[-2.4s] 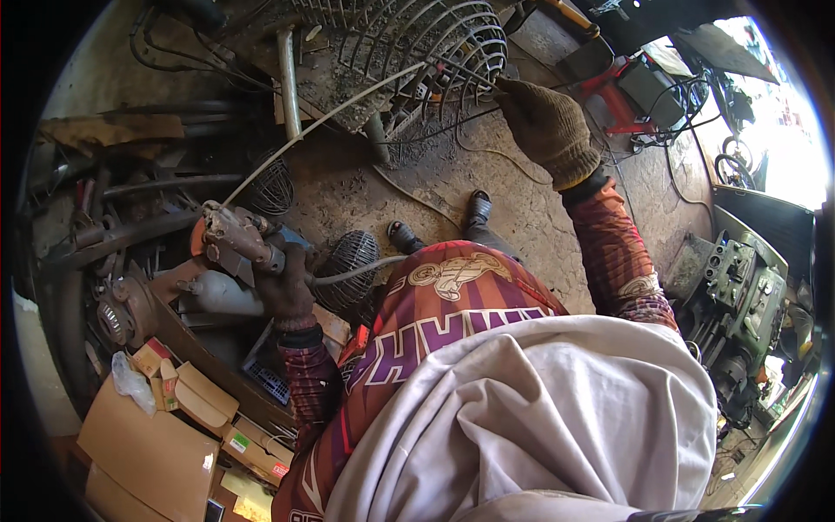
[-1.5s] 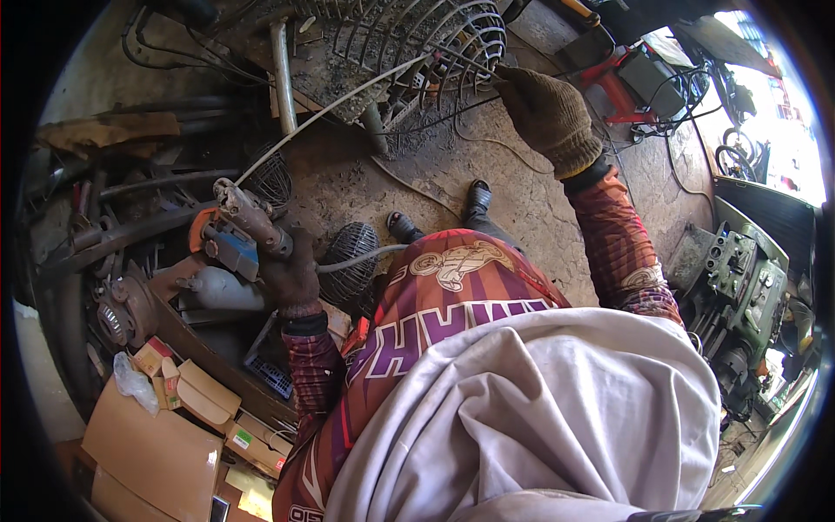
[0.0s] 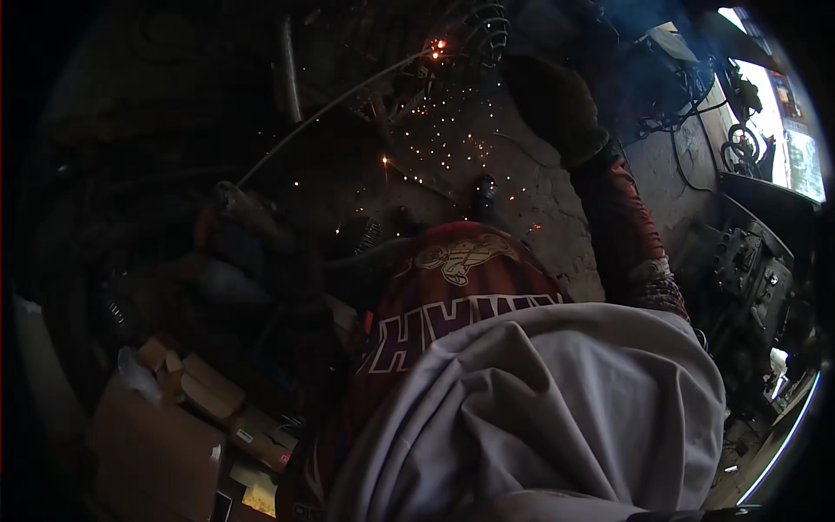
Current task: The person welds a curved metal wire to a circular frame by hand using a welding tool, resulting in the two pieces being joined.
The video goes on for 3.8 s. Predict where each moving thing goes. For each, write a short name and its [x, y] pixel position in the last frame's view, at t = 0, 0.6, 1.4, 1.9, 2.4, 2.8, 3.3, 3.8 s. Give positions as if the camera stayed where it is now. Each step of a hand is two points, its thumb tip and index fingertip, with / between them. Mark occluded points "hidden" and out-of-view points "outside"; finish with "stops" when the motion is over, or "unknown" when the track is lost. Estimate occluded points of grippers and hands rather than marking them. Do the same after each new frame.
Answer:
left hand: [295, 222]/[274, 215] [311, 222]/[298, 206] [314, 219]/[299, 213] [303, 221]/[286, 210] [310, 222]/[300, 209] [316, 222]/[295, 212] [306, 221]/[283, 216] [312, 224]/[288, 215]
right hand: [514, 78]/[505, 64] [505, 76]/[508, 65] [516, 79]/[511, 63] [504, 77]/[505, 62] [502, 75]/[506, 62] [519, 82]/[525, 65] [510, 81]/[502, 65] [504, 78]/[500, 66]

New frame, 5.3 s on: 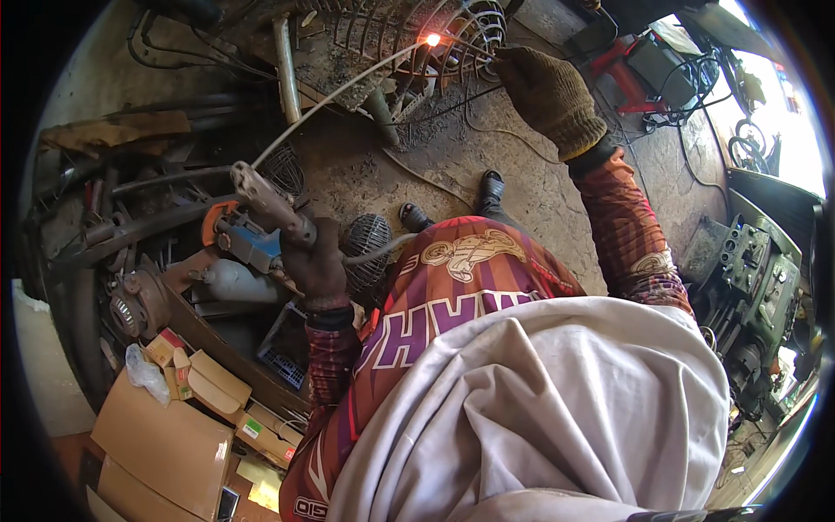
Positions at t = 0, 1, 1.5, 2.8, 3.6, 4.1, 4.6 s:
welding electrode holder with rod: [271, 204] [256, 229] [257, 234] [263, 219] [262, 219] [265, 222] [272, 215]
curved metal wire piece: [470, 47] [470, 45] [470, 60] [459, 77] [474, 46] [474, 53] [470, 53]
left hand: [326, 221]/[314, 221] [312, 231]/[309, 233] [315, 236]/[302, 232] [318, 223]/[310, 219] [320, 221]/[305, 214] [325, 225]/[311, 219] [334, 222]/[327, 221]
right hand: [496, 68]/[500, 55] [498, 67]/[499, 55] [511, 91]/[514, 78] [501, 105]/[501, 91] [521, 78]/[524, 64] [512, 84]/[511, 66] [508, 83]/[505, 68]

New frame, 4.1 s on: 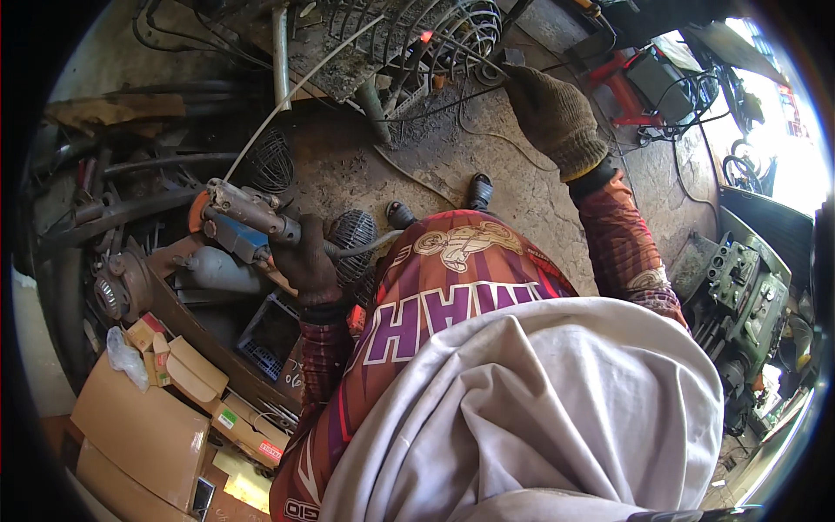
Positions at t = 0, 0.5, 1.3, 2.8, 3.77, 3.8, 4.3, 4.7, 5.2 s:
welding electrode holder with rod: [250, 211] [257, 205] [360, 81] [325, 125] [255, 218] [255, 217] [264, 210] [256, 213] [260, 198]
curved metal wire piece: [472, 54] [468, 54] [467, 47] [461, 50] [461, 49] [461, 49] [460, 51] [459, 52] [453, 53]
left hand: [310, 218]/[297, 212] [319, 215]/[312, 214] [429, 96]/[405, 83] [399, 131]/[386, 123] [308, 224]/[293, 217] [308, 223]/[293, 216] [313, 217]/[294, 207] [311, 218]/[302, 214] [323, 204]/[307, 186]
right hand: [508, 87]/[508, 69] [504, 86]/[502, 71] [500, 79]/[499, 61] [499, 84]/[494, 69] [500, 81]/[498, 68] [499, 82]/[498, 68] [498, 82]/[494, 68] [495, 81]/[491, 67] [490, 83]/[483, 71]

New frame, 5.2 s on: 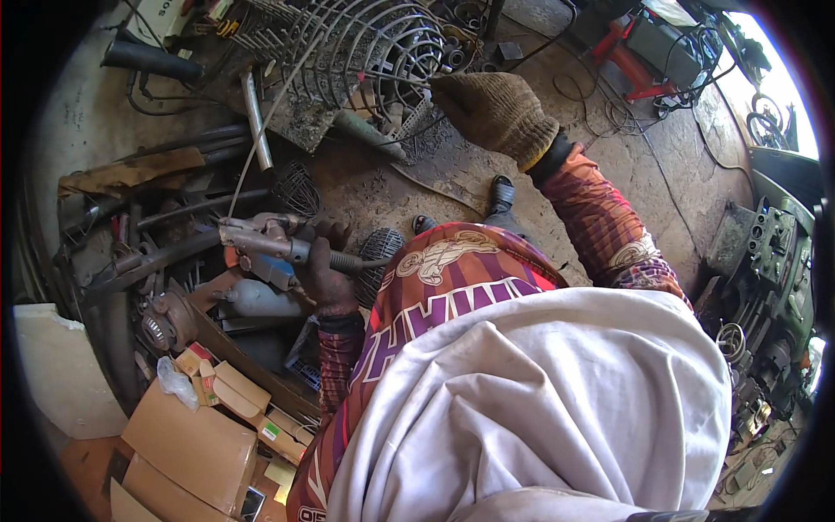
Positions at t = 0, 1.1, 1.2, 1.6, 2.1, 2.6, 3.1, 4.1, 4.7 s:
welding electrode holder with rod: [266, 243] [334, 127] [336, 127] [346, 127] [345, 120] [235, 263] [261, 253] [272, 243] [271, 240]
left hand: [321, 241]/[307, 225] [400, 124]/[377, 121] [402, 124]/[378, 120] [408, 122]/[384, 121] [407, 126]/[388, 124] [290, 249]/[275, 237] [306, 254]/[292, 245] [314, 246]/[300, 234] [321, 249]/[310, 244]

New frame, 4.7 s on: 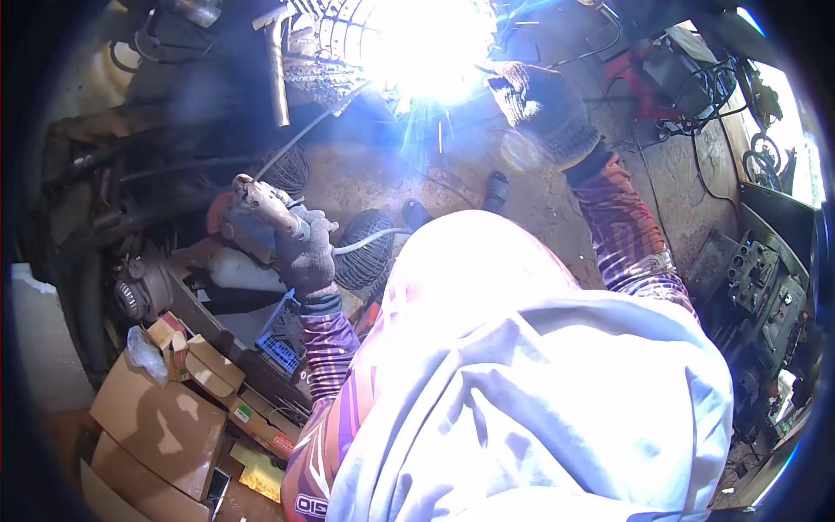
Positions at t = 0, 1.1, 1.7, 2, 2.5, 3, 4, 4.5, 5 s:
left hand: [323, 222]/[310, 215] [314, 222]/[300, 215] [327, 211]/[311, 202] [330, 209]/[313, 201] [332, 202]/[320, 197] [315, 215]/[299, 205] [318, 213]/[299, 195] stops

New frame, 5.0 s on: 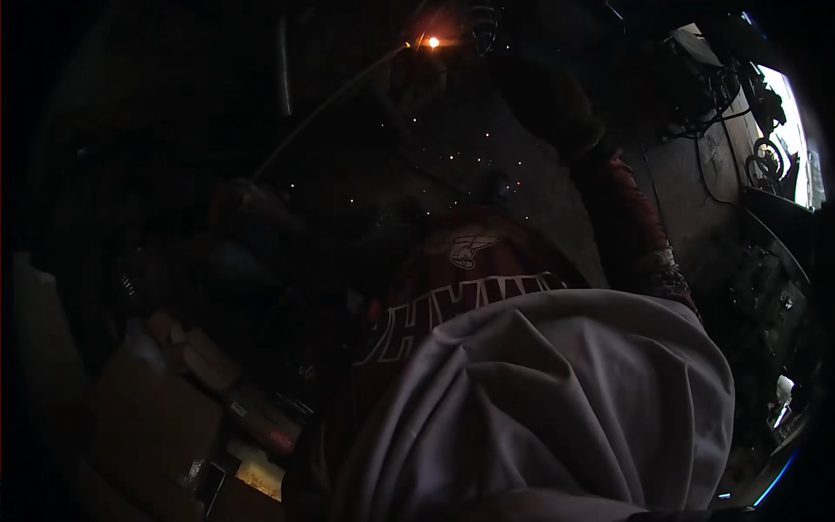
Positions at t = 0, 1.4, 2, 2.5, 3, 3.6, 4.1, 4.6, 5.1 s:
welding electrode holder with rod: [265, 206] [283, 192] [272, 200] [263, 216] [264, 214] [262, 209] [263, 211] [282, 185] [298, 177]
curved metal wire piece: hidden hidden [473, 50] [487, 50] [467, 71] [466, 70] [472, 91] [514, 58] [522, 99]
left hand: [322, 205]/[305, 193] [330, 202]/[318, 198] [334, 207]/[315, 193] [325, 210]/[309, 205] [320, 208]/[312, 208] [324, 208]/[311, 204] [325, 209]/[309, 204] [351, 189]/[331, 172] [372, 176]/[350, 164]
right hand: [500, 82]/[490, 60] [496, 78]/[491, 64] [503, 82]/[496, 71] [521, 80]/[518, 69] [509, 105]/[513, 98] [507, 97]/[504, 85] [517, 125]/[517, 105] [555, 98]/[555, 81] [564, 133]/[559, 119]

